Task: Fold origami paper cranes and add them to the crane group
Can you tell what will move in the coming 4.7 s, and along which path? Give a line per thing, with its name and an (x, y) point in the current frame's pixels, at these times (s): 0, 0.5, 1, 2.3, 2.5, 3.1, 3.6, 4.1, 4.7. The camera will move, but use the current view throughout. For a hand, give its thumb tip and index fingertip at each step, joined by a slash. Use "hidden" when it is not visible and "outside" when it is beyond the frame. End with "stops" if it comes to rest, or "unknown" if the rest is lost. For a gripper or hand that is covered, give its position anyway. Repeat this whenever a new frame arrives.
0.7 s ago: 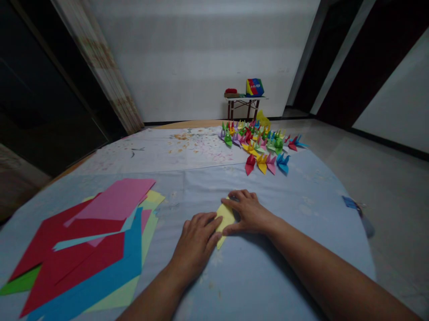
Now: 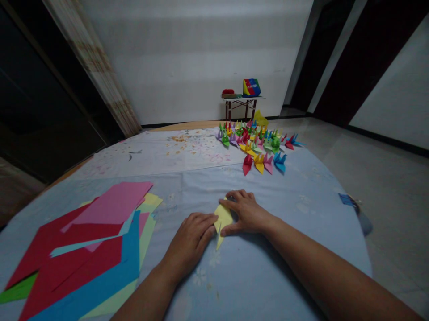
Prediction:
left hand: (214, 230)/(222, 218) (218, 239)/(222, 224) (216, 243)/(221, 225) (217, 241)/(221, 225) (217, 240)/(221, 225) (221, 259)/(219, 230) (224, 288)/(220, 249) (223, 233)/(224, 217) (221, 231)/(220, 216)

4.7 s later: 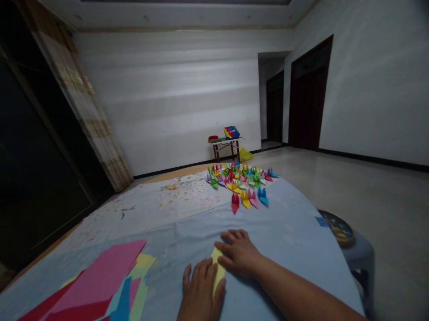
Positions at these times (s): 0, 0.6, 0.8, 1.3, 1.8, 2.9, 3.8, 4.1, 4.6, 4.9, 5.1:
pale yellow folded paper: (218, 267) (218, 267) (217, 267) (218, 265) (218, 265) (219, 262) (218, 269) (218, 262) (220, 251) (217, 254) (217, 255)
left hand: (219, 282)/(217, 265) (221, 283)/(220, 265) (221, 282)/(219, 266) (220, 280)/(218, 264) (219, 282)/(219, 265) (222, 282)/(221, 265) (213, 266)/(212, 266) (213, 255)/(209, 259) (215, 251)/(214, 250) (214, 250)/(210, 247) (214, 250)/(209, 248)
right hand: (220, 260)/(214, 244) (221, 259)/(216, 244) (221, 259)/(215, 244) (221, 260)/(215, 244) (220, 259)/(215, 244) (224, 258)/(220, 241) (223, 260)/(219, 245) (222, 251)/(217, 244) (223, 241)/(218, 243) (222, 244)/(216, 237) (222, 246)/(217, 238)

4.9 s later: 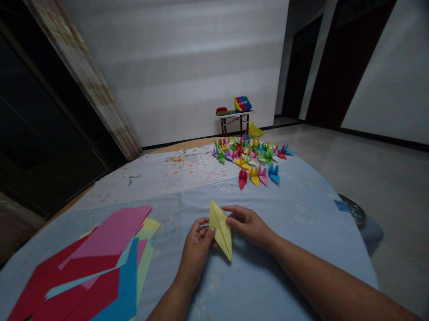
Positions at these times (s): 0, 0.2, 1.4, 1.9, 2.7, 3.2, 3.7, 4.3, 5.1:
pale yellow folded paper: (221, 229) (220, 229) (220, 242) (216, 240) (217, 238) stops
left hand: (218, 225)/(213, 220) (217, 226)/(212, 221) (227, 250)/(217, 228) (228, 274)/(209, 244) (212, 254)/(217, 244) (214, 251)/(219, 247) (215, 248)/(218, 249) (213, 245)/(216, 248) (211, 243)/(211, 245)
right hand: (226, 220)/(220, 212) (227, 223)/(221, 213) (228, 255)/(212, 235) (231, 260)/(221, 231) (228, 247)/(217, 234) (223, 247)/(220, 242) (222, 247)/(220, 244) (221, 240)/(222, 240) (223, 235)/(226, 235)

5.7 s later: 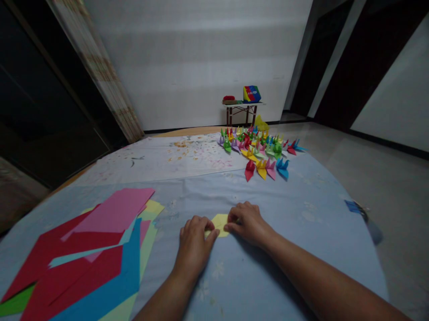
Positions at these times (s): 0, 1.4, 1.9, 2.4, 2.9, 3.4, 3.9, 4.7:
left hand: (215, 230)/(214, 231) (218, 232)/(216, 229) (210, 226)/(215, 220) (219, 236)/(222, 231) (221, 232)/(224, 233) (219, 229)/(221, 232) (218, 227)/(217, 228) (217, 243)/(224, 231)
right hand: (226, 227)/(230, 224) (232, 230)/(223, 222) (228, 253)/(217, 222) (238, 225)/(225, 225) (227, 231)/(224, 230) (227, 227)/(227, 230) (226, 226)/(228, 227) (229, 225)/(232, 224)

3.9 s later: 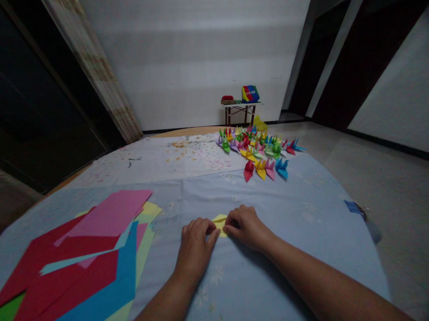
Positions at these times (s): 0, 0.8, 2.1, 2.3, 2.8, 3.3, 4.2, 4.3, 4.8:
left hand: (217, 229)/(216, 231) (216, 246)/(224, 234) (226, 246)/(225, 226) (226, 245)/(227, 226) (220, 235)/(225, 222) (217, 233)/(223, 221) (220, 222)/(220, 222) (221, 229)/(222, 227) (220, 240)/(222, 243)
right hand: (225, 229)/(228, 229) (229, 227)/(232, 226) (230, 227)/(223, 224) (230, 227)/(224, 223) (231, 229)/(228, 219) (232, 229)/(226, 212) (235, 224)/(233, 220) (236, 221)/(233, 222) (238, 234)/(232, 235)

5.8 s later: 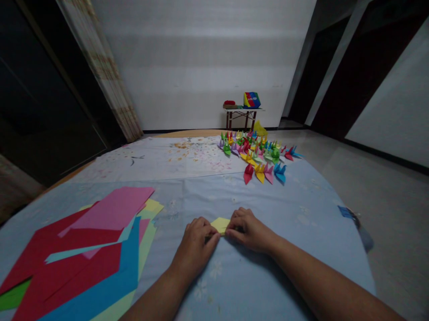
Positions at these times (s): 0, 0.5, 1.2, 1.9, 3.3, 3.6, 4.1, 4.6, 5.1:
left hand: (219, 235)/(220, 239) (217, 233)/(215, 236) (214, 234)/(215, 233) (209, 233)/(213, 229) (211, 234)/(224, 220) (215, 236)/(226, 222) (219, 236)/(223, 233) (218, 230)/(221, 232) (216, 227)/(219, 230)
right hand: (227, 234)/(228, 236) (226, 233)/(229, 232) (224, 233)/(228, 230) (234, 232)/(226, 217) (228, 229)/(224, 228) (228, 234)/(224, 228) (225, 232)/(225, 230) (225, 226)/(227, 227) (225, 224)/(227, 226)

